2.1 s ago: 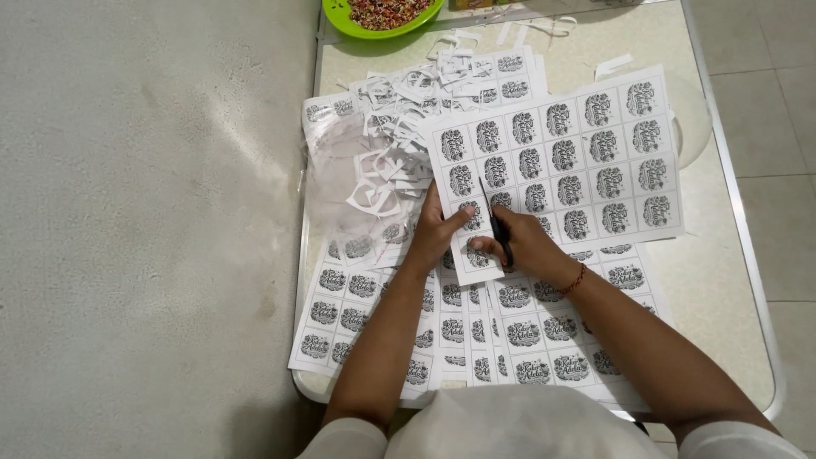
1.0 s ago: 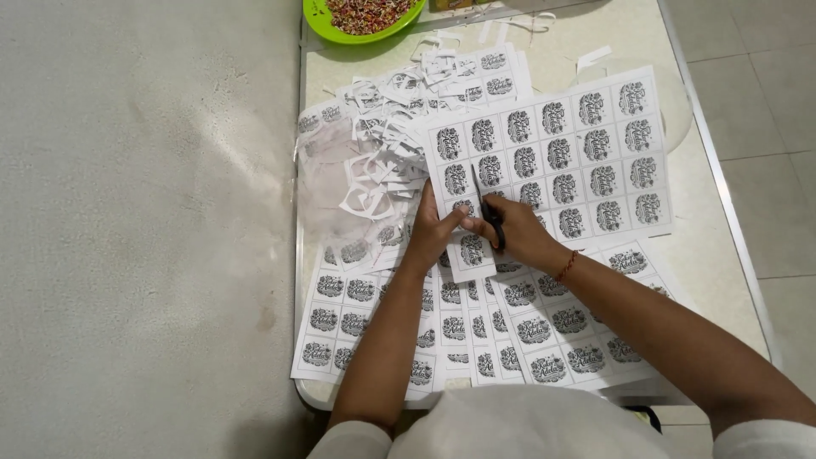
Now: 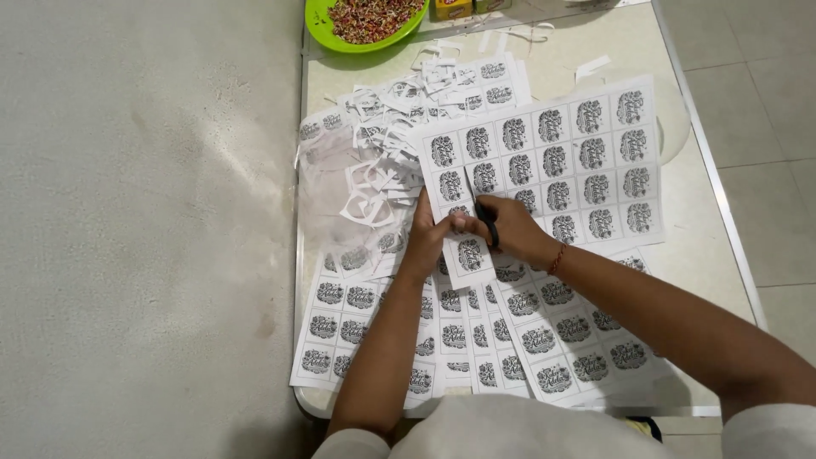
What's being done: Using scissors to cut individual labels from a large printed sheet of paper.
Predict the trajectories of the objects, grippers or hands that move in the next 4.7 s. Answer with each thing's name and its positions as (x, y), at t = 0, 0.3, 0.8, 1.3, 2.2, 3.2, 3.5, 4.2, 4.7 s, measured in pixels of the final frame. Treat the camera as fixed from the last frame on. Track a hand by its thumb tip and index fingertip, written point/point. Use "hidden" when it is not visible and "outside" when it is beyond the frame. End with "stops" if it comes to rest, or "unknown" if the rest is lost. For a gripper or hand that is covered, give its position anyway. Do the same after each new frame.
left hand: (460, 216)/(447, 186) (462, 218)/(448, 186) (459, 216)/(449, 186) (464, 215)/(453, 183) (463, 219)/(451, 186) (456, 215)/(449, 191) (460, 220)/(455, 197) stops

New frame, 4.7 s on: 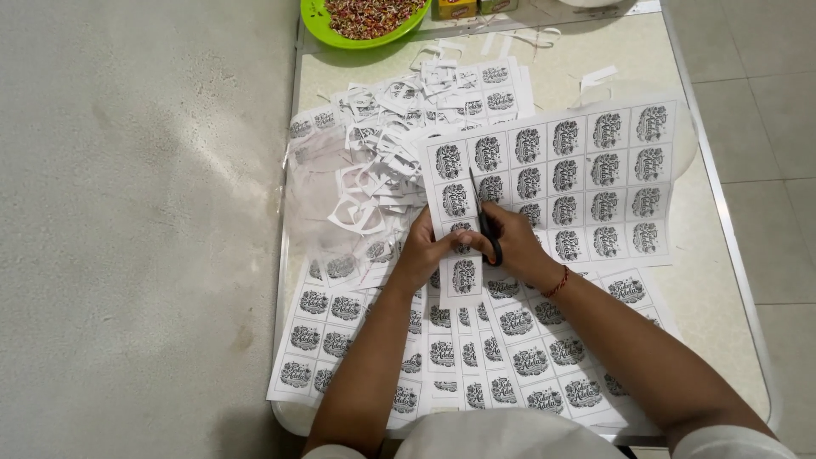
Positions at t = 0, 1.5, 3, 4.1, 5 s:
large printed label sheet: (566, 189) (571, 198) (573, 204) stops
left hand: (461, 234)/(457, 207) (469, 237)/(467, 212) (462, 212)/(464, 223) stops

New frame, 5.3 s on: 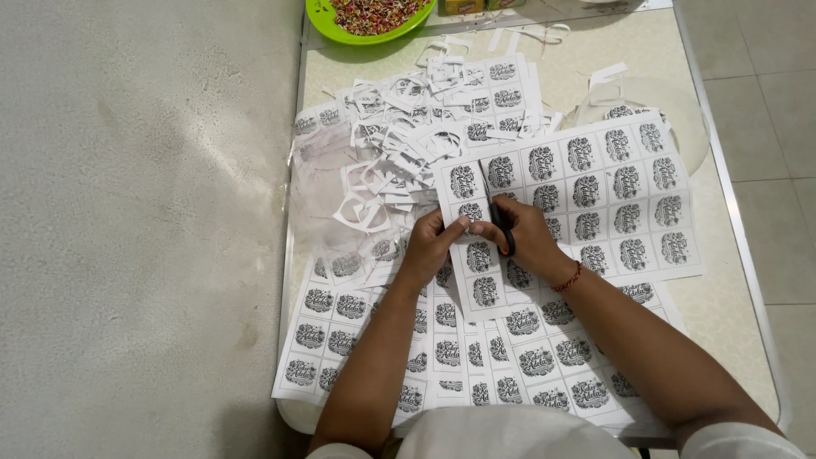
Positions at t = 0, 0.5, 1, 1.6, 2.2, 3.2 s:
black-handled scissors: (495, 214) (496, 213) (496, 210) (496, 210) (499, 208) (513, 198)
strip of four labels: hidden hidden (473, 241) (474, 244) (472, 237) (463, 214)
left hand: (468, 213)/(468, 223) (471, 215)/(468, 229) (469, 214)/(469, 226) (474, 218)/(475, 227) (470, 216)/(467, 224) (452, 205)/(457, 204)
right hand: (471, 223)/(496, 232) (465, 222)/(488, 231) (468, 222)/(490, 232) (472, 222)/(495, 234) (475, 217)/(493, 228) (490, 205)/(491, 195)

